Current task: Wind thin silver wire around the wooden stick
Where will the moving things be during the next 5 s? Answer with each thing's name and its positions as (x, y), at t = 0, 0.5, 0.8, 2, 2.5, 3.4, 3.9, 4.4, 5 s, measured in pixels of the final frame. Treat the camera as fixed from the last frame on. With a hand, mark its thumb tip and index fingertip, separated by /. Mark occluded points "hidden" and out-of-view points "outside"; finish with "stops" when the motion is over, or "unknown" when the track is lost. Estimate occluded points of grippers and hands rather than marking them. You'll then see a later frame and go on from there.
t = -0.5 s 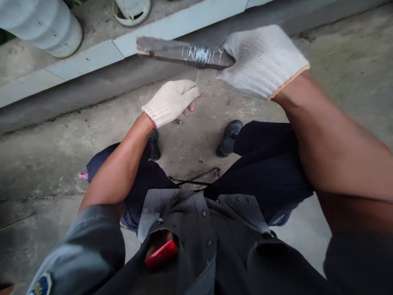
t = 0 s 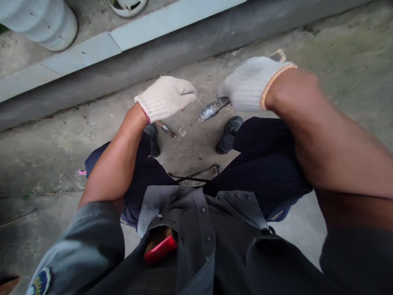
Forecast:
long wooden stick with silver wire coil: (221, 103) (202, 74) (196, 65) (205, 77) (221, 70) (224, 84) (226, 91) (207, 62) (220, 90)
right hand: (236, 99)/(233, 102) (210, 94)/(221, 85) (198, 84)/(210, 81) (214, 100)/(226, 90) (233, 69)/(233, 71) unknown

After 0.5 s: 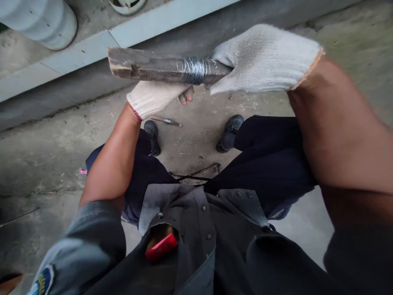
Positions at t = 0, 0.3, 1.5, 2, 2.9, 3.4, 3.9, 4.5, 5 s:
long wooden stick with silver wire coil: (203, 71) (197, 62) (206, 74) (222, 67) (225, 81) (227, 89) (208, 59) (221, 87) hidden
left hand: (201, 85)/(198, 102) (197, 78)/(201, 87) (202, 91)/(201, 96) unknown
right hand: (211, 91)/(222, 82) (198, 81)/(211, 78) (215, 97)/(227, 87) (235, 66)/(234, 67) unknown

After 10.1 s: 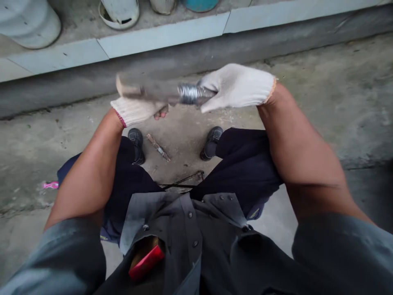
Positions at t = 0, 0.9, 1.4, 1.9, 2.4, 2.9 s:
long wooden stick with silver wire coil: (198, 95) (201, 109) (196, 64) (200, 101) (192, 70) (205, 100)
left hand: (170, 100)/(170, 110) (171, 97)/(166, 106) (175, 100)/(172, 112) (169, 99)/(165, 109) (177, 99)/(174, 109) (171, 106)/(165, 117)
right hand: (198, 86)/(204, 97) (213, 112)/(209, 113) (198, 74)/(200, 75) (210, 99)/(207, 100) (197, 88)/(201, 86) (218, 96)/(216, 99)

